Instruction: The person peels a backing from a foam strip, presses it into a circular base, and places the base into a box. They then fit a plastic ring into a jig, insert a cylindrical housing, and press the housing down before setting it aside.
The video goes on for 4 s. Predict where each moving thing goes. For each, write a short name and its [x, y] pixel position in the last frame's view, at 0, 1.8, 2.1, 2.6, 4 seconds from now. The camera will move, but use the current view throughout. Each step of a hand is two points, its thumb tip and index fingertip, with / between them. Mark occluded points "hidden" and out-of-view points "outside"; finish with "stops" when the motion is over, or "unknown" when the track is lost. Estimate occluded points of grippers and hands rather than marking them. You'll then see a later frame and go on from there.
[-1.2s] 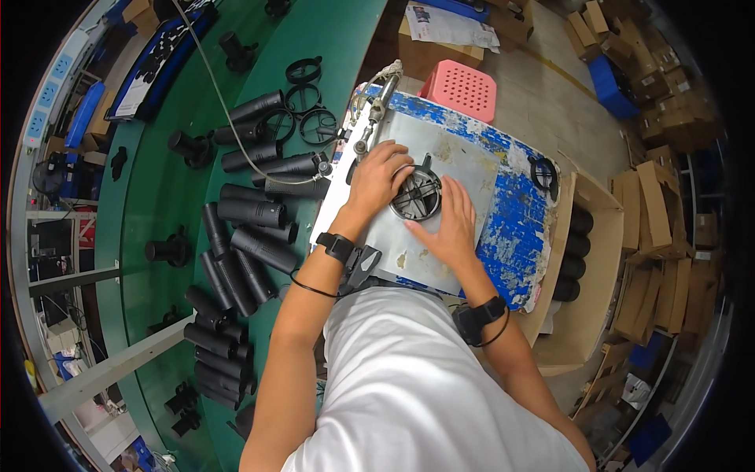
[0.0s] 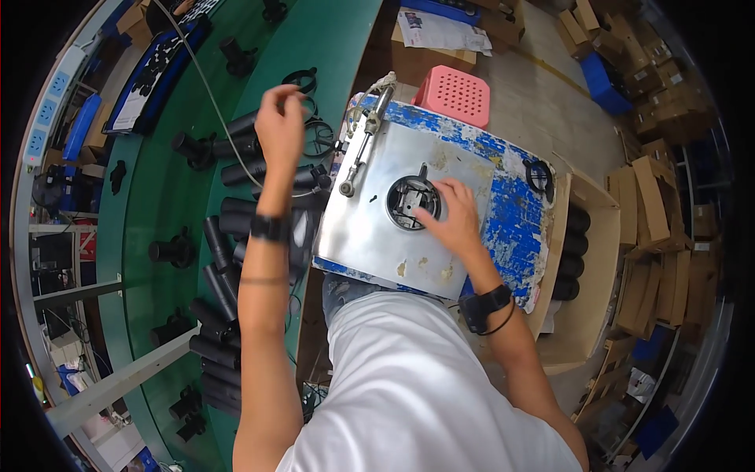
black spoked plastic ring: [414, 203] [398, 204] stops
black perforated cylindrical housing: [239, 210] [249, 229] [243, 230] [335, 237] [398, 190]
left hand: [297, 98]/[297, 89] [253, 241]/[259, 215] [248, 245]/[252, 218] [339, 247]/[312, 207] [385, 256]/[392, 252]
right hand: [415, 219]/[437, 185] [450, 176]/[450, 188] [447, 177]/[447, 188] [387, 269]/[390, 204] [406, 187]/[415, 167]

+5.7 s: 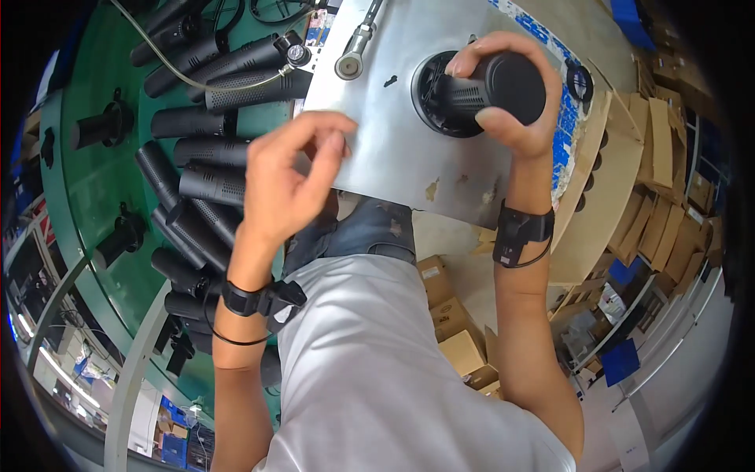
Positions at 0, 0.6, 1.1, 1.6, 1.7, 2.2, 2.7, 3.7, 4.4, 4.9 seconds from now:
black spoked plastic ring: [451, 94] [451, 94] [451, 94] [451, 94] [451, 94] [451, 94] [462, 98] [129, 237] hidden hidden
black perforated cylindrical housing: [490, 91] [493, 101] [480, 123] [497, 106] [494, 104] [492, 103] [512, 98] [112, 250] hidden hidden
black spoked plastic ring: [579, 83] [579, 83] [579, 83] [579, 83] [579, 83] [579, 83] [579, 83] [579, 83] [579, 83] [563, 94]
left hand: [335, 134]/[348, 126] [351, 139]/[359, 133] [354, 138]/[361, 134] outside outside outside outside [107, 235]/[107, 255] [157, 247]/[133, 226] [323, 220]/[323, 194]
right hand: [489, 119]/[478, 49] [489, 100]/[507, 39] [485, 108]/[477, 38] [515, 140]/[479, 64] [515, 147]/[475, 69] [506, 141]/[477, 73] [547, 121]/[520, 72] [557, 147]/[548, 126] [540, 131]/[545, 124] [537, 101]/[545, 98]

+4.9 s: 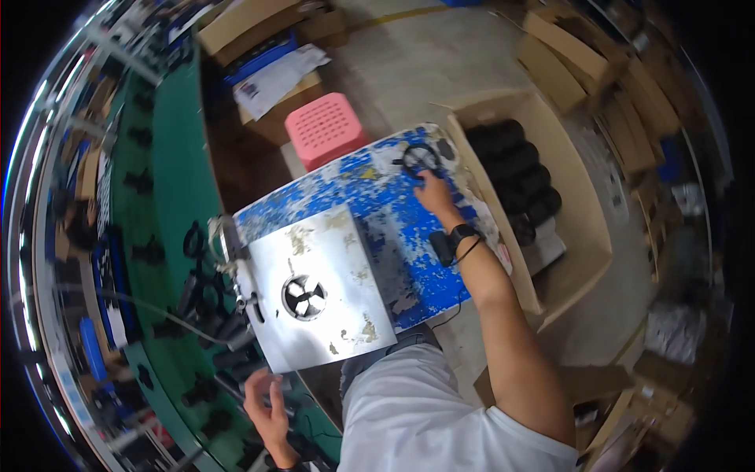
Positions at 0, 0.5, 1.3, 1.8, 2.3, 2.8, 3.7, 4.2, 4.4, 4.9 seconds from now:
black spoked plastic ring: [420, 162] [409, 236] [402, 247] stops
short stack of black plastic rings: [544, 206] [544, 206] [544, 206] [531, 209] [525, 240] [462, 255] [439, 219] [439, 207] [439, 203] [433, 199]
black pouch with strap: outside outside outside outside outside outside outside outside outside [424, 462]
left hand: [272, 384]/[267, 374] [379, 353]/[386, 344] [410, 365]/[404, 360] [403, 368]/[400, 363] [394, 379]/[393, 374] [385, 378]/[385, 373] [335, 434]/[335, 434] outside outside [427, 470]/[433, 469]
right hand: [416, 187]/[420, 177] [403, 265]/[405, 247] [530, 214]/[546, 191] [517, 225]/[525, 203] [527, 239]/[538, 228] [484, 254]/[474, 222] [472, 213]/[469, 191] [473, 201]/[468, 184] [472, 197]/[466, 181] [465, 199]/[462, 179]

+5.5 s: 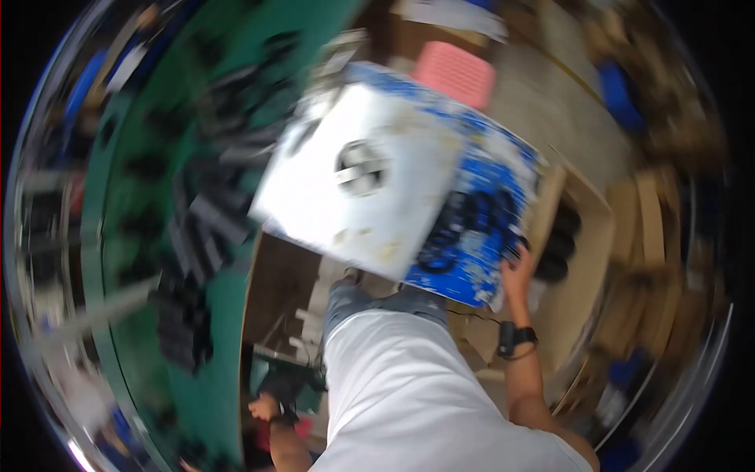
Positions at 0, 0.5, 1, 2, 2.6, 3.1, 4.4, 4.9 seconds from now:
short stack of black plastic rings: [478, 227] [449, 206] stops
stack of black plastic rings: [533, 252] [533, 252] [533, 252] [520, 244] [517, 247] [506, 251] [502, 235] [493, 239]
black spoked plastic ring: hidden hidden hidden hidden hidden hidden [480, 272] [459, 283]
left hand: [253, 401]/[248, 407] [219, 326]/[225, 318] [218, 269]/[223, 261] [282, 341]/[281, 336] [294, 344]/[295, 341] [309, 328]/[307, 329] [329, 305]/[332, 306] [336, 303]/[337, 303]
right hand: [501, 261]/[515, 245] [531, 315]/[536, 314] [506, 238]/[527, 242] [492, 242]/[517, 236] [507, 252]/[519, 241] [497, 253]/[508, 242] [494, 267]/[499, 253] [489, 262]/[501, 228]

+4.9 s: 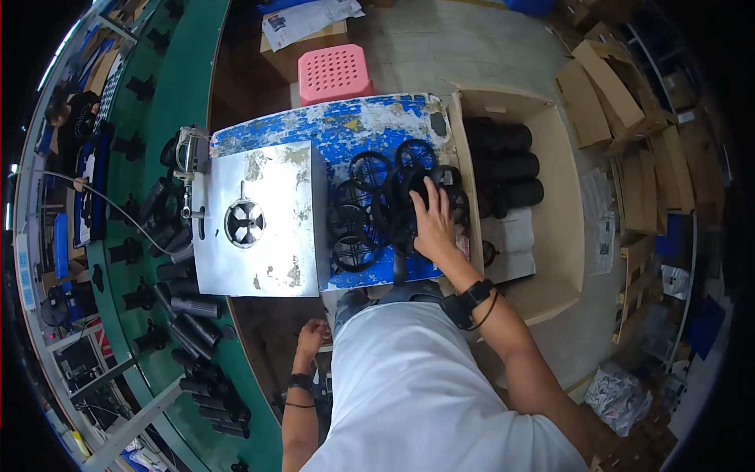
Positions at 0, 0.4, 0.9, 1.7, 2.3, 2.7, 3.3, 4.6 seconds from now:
black spoked plastic ring: [487, 253] [487, 253] [482, 245] [474, 235] [499, 204] [499, 204] [499, 204] hidden
stack of black plastic rings: [521, 194] [521, 194] [521, 194] [521, 194] [521, 192] [520, 192] [513, 191] [473, 188]
black spoked plastic ring: [401, 264] [387, 266] [342, 258] hidden hidden hidden hidden hidden
left hand: [324, 326]/[327, 325] [388, 281]/[379, 284] [365, 272]/[355, 267] [336, 305]/[333, 303] [304, 321]/[303, 318] [298, 332]/[297, 328] [301, 335]/[302, 331] [353, 306]/[353, 301]
right hand: [425, 230]/[415, 193] [426, 212]/[428, 189] [489, 216]/[491, 210] [481, 238]/[489, 236] [500, 201]/[522, 181] [502, 201]/[519, 183] [500, 206]/[516, 187] [485, 193]/[498, 172]

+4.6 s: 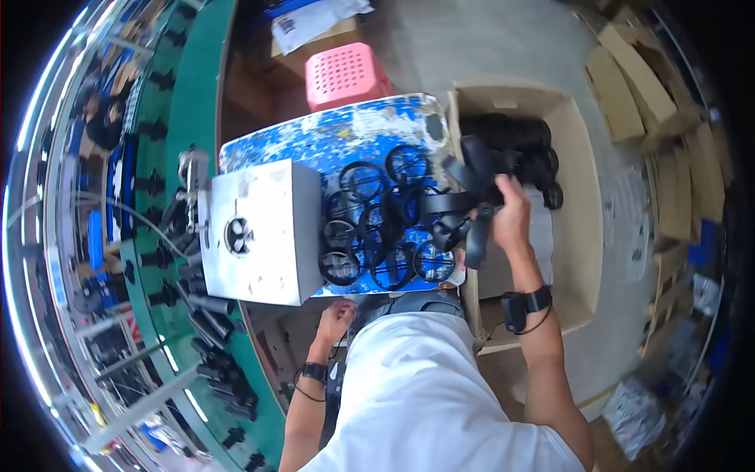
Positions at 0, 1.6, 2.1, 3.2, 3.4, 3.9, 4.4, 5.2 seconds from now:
stack of black plastic rings: [470, 198] [390, 208] stops
handful of black plastic rings: hidden [552, 197] [555, 194] [499, 208] [494, 204] [477, 188] [472, 185] [496, 198]
left hand: [349, 311]/[352, 307] [344, 297]/[343, 300] [310, 340]/[311, 339] [316, 347]/[319, 345] [317, 350]/[319, 349] [316, 359]/[318, 357] [323, 358]/[325, 357] [347, 317]/[350, 316]
right hand: [475, 207]/[489, 183] [490, 223]/[490, 218] [541, 207]/[556, 199] [473, 210]/[490, 212] [477, 205]/[491, 213] [461, 193]/[466, 195] [452, 194]/[451, 193] [485, 205]/[489, 193]

